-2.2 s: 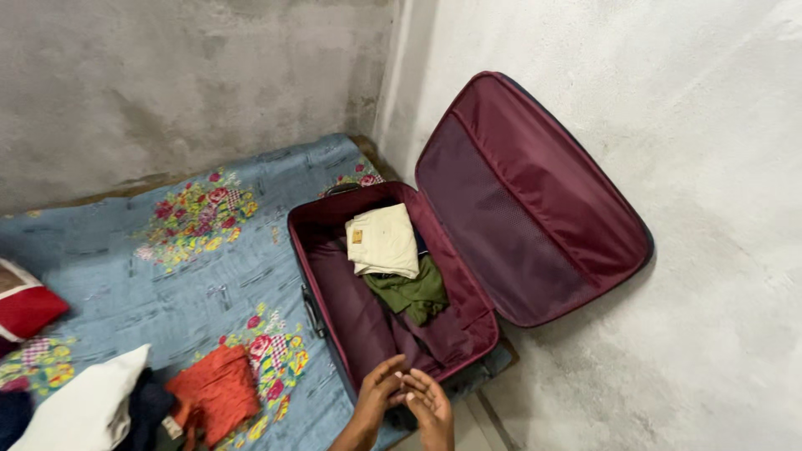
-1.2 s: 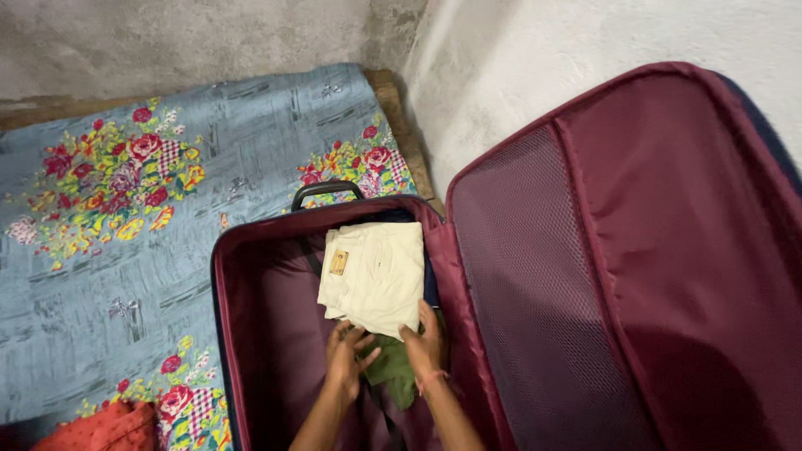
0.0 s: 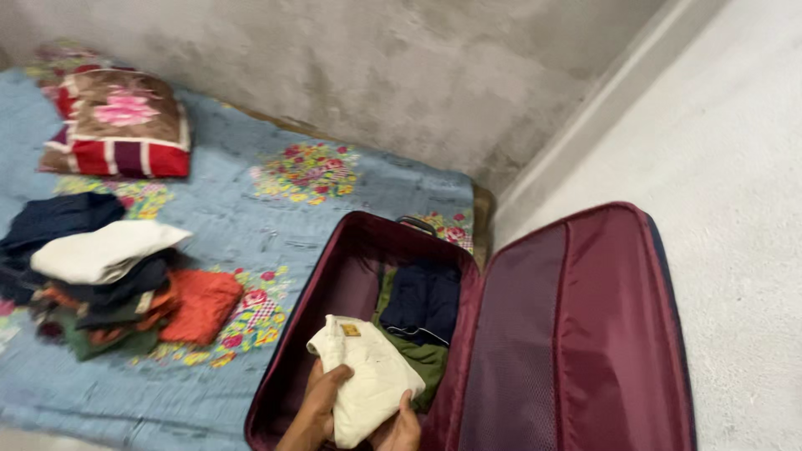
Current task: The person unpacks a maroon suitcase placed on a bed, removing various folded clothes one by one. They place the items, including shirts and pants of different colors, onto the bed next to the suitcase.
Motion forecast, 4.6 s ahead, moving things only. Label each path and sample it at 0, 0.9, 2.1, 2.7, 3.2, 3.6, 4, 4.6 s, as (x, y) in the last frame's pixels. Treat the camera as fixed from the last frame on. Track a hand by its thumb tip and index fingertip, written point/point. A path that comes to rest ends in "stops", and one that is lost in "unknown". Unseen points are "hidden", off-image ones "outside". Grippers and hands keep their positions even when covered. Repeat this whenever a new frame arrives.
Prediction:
cream folded pants: (363, 376) (183, 357) (133, 285) (121, 253) (99, 235) stops
left hand: (351, 370)/(347, 347) (42, 400)/(43, 362) outside outside outside (50, 282)/(32, 224) (138, 363)/(143, 298) (298, 409)/(318, 349)
right hand: (409, 391)/(379, 373) (190, 375)/(180, 357) (116, 243)/(115, 240) (97, 239)/(144, 232) (97, 284)/(149, 270) (147, 341)/(203, 331) (197, 443)/(254, 440) outside

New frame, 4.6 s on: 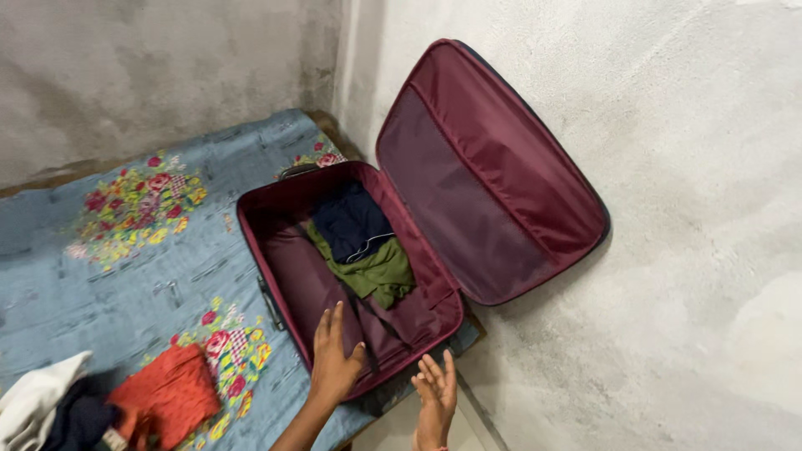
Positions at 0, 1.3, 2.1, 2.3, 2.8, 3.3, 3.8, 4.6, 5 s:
navy shorts with white piping: (352, 223) (352, 223) (348, 231) (350, 229) (343, 255) (304, 301) (191, 401) outside (64, 440)
left hand: (361, 348)/(336, 304) (366, 253)/(342, 254) (348, 258)/(349, 267) (344, 257)/(350, 267) (337, 285)/(354, 277) (293, 322)/(306, 302) outside/(178, 433) outside outside
right hand: (421, 376)/(447, 354) (396, 238)/(399, 234) (371, 239)/(377, 235) (365, 239)/(371, 230) (378, 274)/(366, 258) (351, 321)/(334, 306) (234, 440)/(210, 419) outside outside

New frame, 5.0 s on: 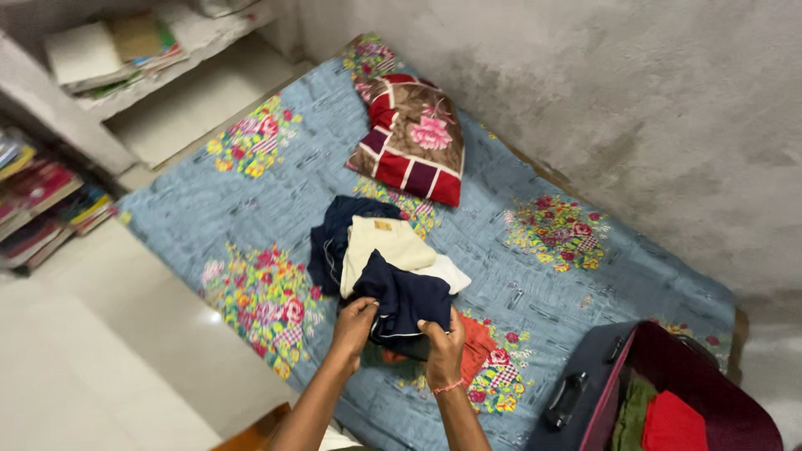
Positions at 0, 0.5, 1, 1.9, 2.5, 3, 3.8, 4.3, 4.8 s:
navy shorts with white piping: (403, 298) (402, 253) (398, 231) stops
olive green garment: (632, 413) (632, 413) (632, 413) (632, 413) (632, 413) (632, 413) outside outside outside
left hand: (376, 303)/(381, 304) (372, 271)/(374, 263) (419, 338)/(424, 333) outside outside outside outside outside outside
right hand: (424, 321)/(426, 296) (403, 315)/(415, 298) (422, 373)/(433, 355) outside outside outside outside outside outside

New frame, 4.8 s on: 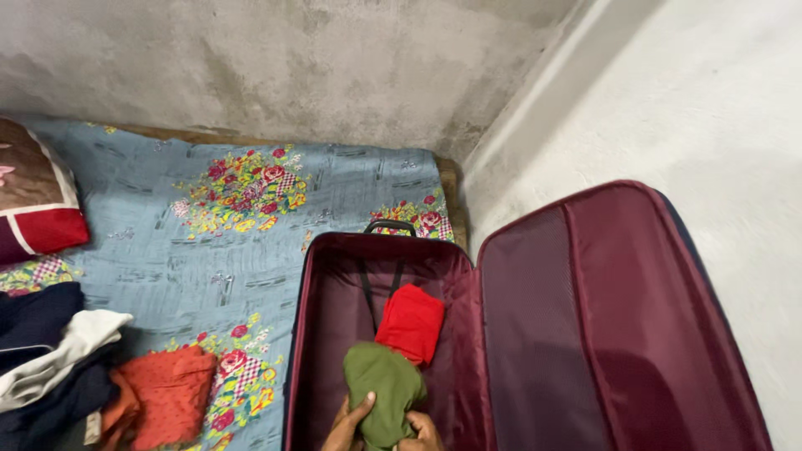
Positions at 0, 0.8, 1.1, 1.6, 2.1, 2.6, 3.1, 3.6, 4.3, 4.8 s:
olive green garment: (383, 391) outside outside outside (49, 390) (52, 403) stops
bright red folded garment: (411, 323) (411, 323) (411, 323) (411, 323) (411, 323) (411, 323) (411, 323) (411, 323) (425, 332) (418, 327)
left hand: (371, 393)/(369, 376) outside outside outside outside outside/(130, 436) (320, 422)/(329, 395) (413, 380)/(411, 366) (413, 361)/(404, 341) (419, 374)/(414, 366)
right hand: (394, 427)/(387, 401) outside outside outside outside/(36, 418) outside/(126, 444) (316, 437)/(332, 396) (409, 396)/(417, 367) (429, 358)/(442, 346) (420, 358)/(422, 353)

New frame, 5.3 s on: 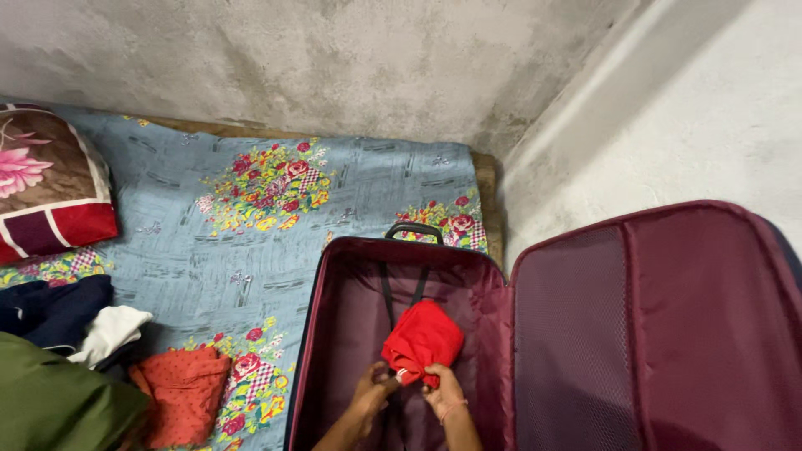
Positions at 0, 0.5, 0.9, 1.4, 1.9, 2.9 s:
bright red folded garment: (422, 341) (382, 390) (306, 411) (167, 411) (17, 371) hidden
left hand: (397, 377)/(383, 364) (353, 385)/(371, 374) (257, 438)/(286, 410) outside/(113, 413) outside outside
right hand: (428, 362)/(430, 360) (406, 425)/(392, 394) outside/(313, 417) outside/(161, 427) outside/(11, 377) outside

